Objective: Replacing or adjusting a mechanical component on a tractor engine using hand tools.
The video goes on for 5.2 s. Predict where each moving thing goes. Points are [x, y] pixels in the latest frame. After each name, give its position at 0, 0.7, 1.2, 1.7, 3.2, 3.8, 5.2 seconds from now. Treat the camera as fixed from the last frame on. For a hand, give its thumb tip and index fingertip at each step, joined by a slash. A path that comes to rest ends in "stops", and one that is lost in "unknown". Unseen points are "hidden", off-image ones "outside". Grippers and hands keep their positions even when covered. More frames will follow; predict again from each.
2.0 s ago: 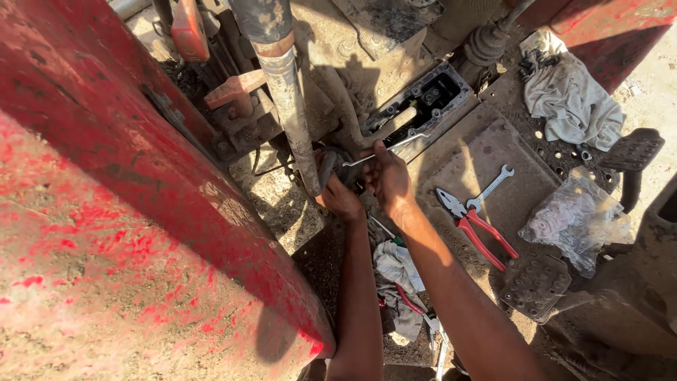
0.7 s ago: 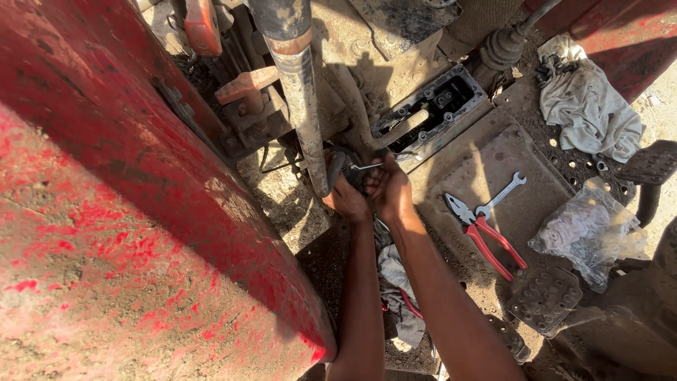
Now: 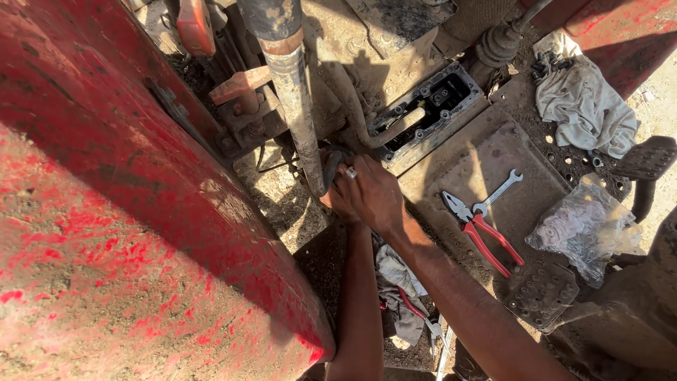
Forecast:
silver offset ring spanner: [351, 173] [386, 159] [385, 176] [399, 162] [383, 164] [389, 169] [398, 172]
gear shift lever with black knob: [288, 74] [265, 107] [269, 109] [285, 136] [299, 137] [288, 133] [292, 135]
left hand: [345, 174]/[335, 167] [330, 173]/[325, 157] [328, 172]/[320, 160] [329, 150]/[324, 159] [320, 142]/[331, 148] [319, 140]/[336, 150] [319, 147]/[330, 151]
right hand: [347, 170]/[356, 171] [386, 151]/[365, 161] [388, 162]/[368, 178] [384, 159]/[372, 167] [366, 160]/[360, 171] [378, 162]/[365, 172] [396, 166]/[376, 178]

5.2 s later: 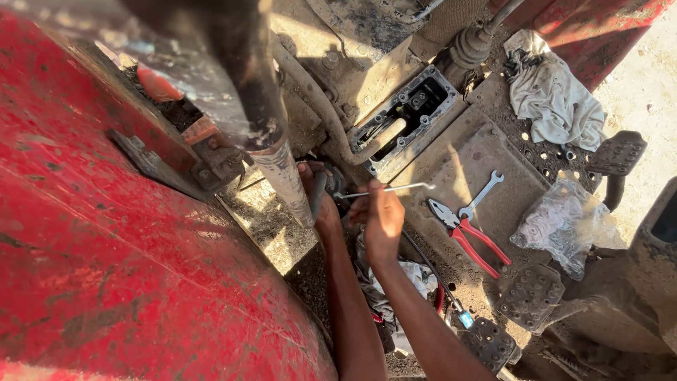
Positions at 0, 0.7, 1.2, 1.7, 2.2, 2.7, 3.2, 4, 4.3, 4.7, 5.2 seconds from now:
silver offset ring spanner: [385, 189] [385, 195] [360, 173] [385, 193] [348, 174] [387, 184] [375, 178] [348, 181] [372, 186] [361, 182] [376, 169]
gear shift lever with black knob: [271, 156] [267, 160] [270, 153] [262, 148] [258, 146] [267, 145] [261, 148] [260, 146] [268, 146] [259, 142] [255, 140]
right hand: [382, 184]/[363, 195] [381, 185]/[361, 196] [345, 179]/[344, 188] [381, 181]/[360, 191] [330, 182]/[338, 184] [382, 179]/[361, 191] [347, 180]/[349, 181] [333, 184]/[341, 190] [374, 175]/[357, 184] [344, 180]/[340, 192] [354, 173]/[344, 183]

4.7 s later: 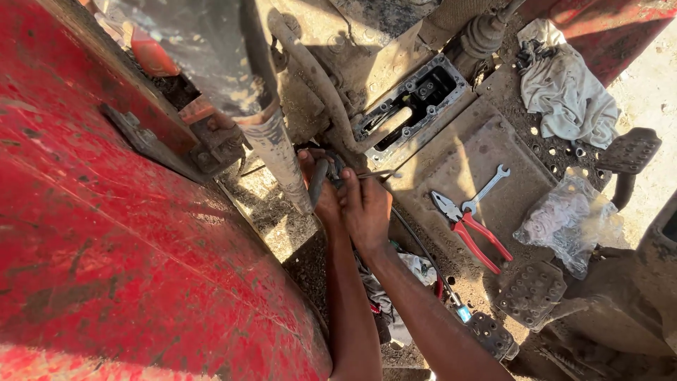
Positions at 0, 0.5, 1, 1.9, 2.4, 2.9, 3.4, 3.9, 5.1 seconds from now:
silver offset ring spanner: [368, 176] [383, 163] [384, 169] [393, 172] [374, 164] [384, 164] [362, 166] [385, 178] [374, 168]
gear shift lever with black knob: [264, 131] [261, 129] [268, 130] [263, 130] [270, 123] [266, 120] [254, 123] [255, 140] [248, 126]
right hand: [351, 174]/[346, 186] [361, 166]/[350, 176] [366, 166]/[354, 178] [385, 166]/[363, 180] [357, 165]/[348, 172] [370, 164]/[355, 178] [340, 172]/[340, 179] [380, 168]/[360, 179] [382, 158]/[360, 168]

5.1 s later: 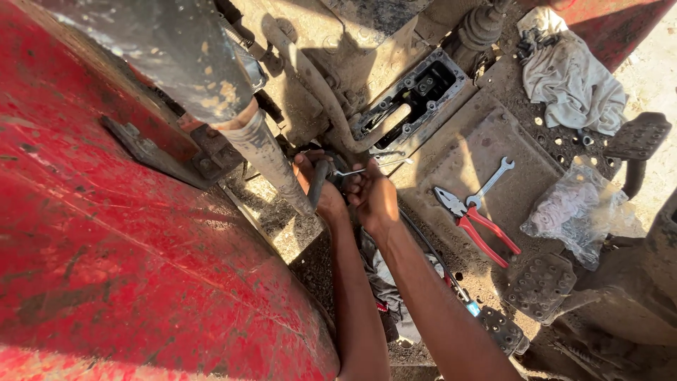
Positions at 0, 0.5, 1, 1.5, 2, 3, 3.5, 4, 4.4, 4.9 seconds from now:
silver offset ring spanner: [372, 167] [358, 166] [368, 167] [362, 164] [350, 169] [368, 166] [375, 160] [364, 167] [363, 162] [365, 162]
gear shift lever with black knob: [246, 130] [233, 130] [232, 136] [238, 134] [240, 131] [271, 120] [260, 130] [260, 120] [258, 120] [261, 128]
right hand: [380, 157]/[358, 167] [349, 167]/[344, 177] [375, 160]/[357, 169] [347, 163]/[343, 174] [336, 169]/[337, 178] [350, 164]/[348, 176] [379, 150]/[358, 165] [351, 165]/[346, 176] [344, 166]/[349, 181] [349, 164]/[347, 173]

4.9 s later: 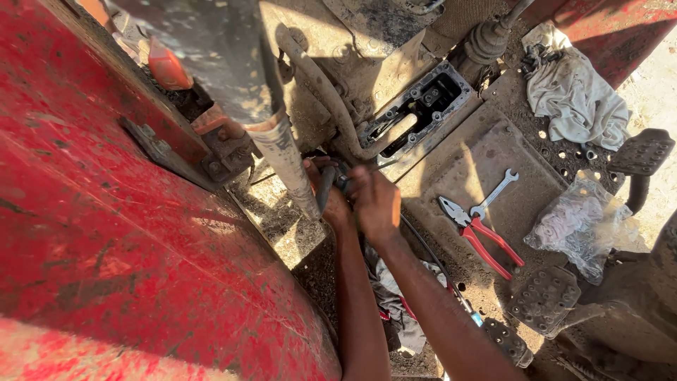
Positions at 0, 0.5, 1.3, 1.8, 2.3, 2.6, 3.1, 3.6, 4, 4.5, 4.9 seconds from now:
silver offset ring spanner: [372, 169] [405, 176] [353, 162] [419, 172] [387, 169] [371, 176] [375, 184] [390, 178] [388, 177] [356, 181] [375, 182]
gear shift lever with black knob: [270, 132] [280, 132] [237, 135] [236, 157] [263, 144] [286, 135] [299, 129] [261, 124] [237, 120] [267, 107] [283, 102]
left hand: [308, 164]/[320, 162] [317, 165]/[320, 160] [301, 164]/[325, 168] [288, 168]/[319, 170] [323, 189]/[323, 171] [331, 192]/[325, 174] [333, 190]/[327, 178] [326, 189]/[319, 170] [325, 186]/[323, 172] [326, 189]/[322, 172] [331, 190]/[322, 179]
right hand: [357, 171]/[354, 179] [396, 170]/[375, 184] [337, 179]/[346, 183] [424, 156]/[403, 173] [381, 162]/[368, 174] [365, 171]/[354, 179] [389, 168]/[373, 178] [398, 167]/[383, 178] [382, 172]/[372, 180] [343, 185]/[347, 186] [388, 169]/[374, 177]

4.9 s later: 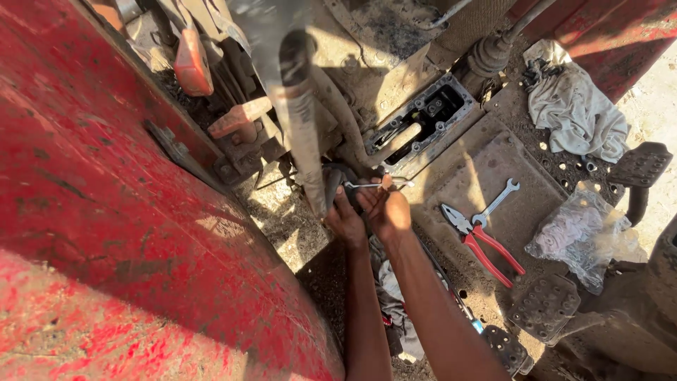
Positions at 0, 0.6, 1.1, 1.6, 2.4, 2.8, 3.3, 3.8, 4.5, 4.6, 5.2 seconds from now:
silver offset ring spanner: [379, 184] [377, 176] [373, 188] [371, 181] [385, 182] [358, 180] [353, 183] [372, 186] [361, 186] [356, 186] [359, 178]
gear shift lever with black knob: [293, 106] [285, 128] [288, 120] [266, 118] [284, 100] [278, 91] [276, 98] [293, 105] [277, 122] [273, 121] [289, 127]
right hand: [391, 172]/[377, 179] [370, 173]/[364, 180] [387, 173]/[373, 182] [365, 177]/[358, 183] [396, 171]/[380, 178] [357, 174]/[353, 181] [333, 195]/[341, 186] [386, 171]/[372, 181] [352, 186]/[355, 192] [344, 189]/[349, 192] [351, 180]/[351, 184]

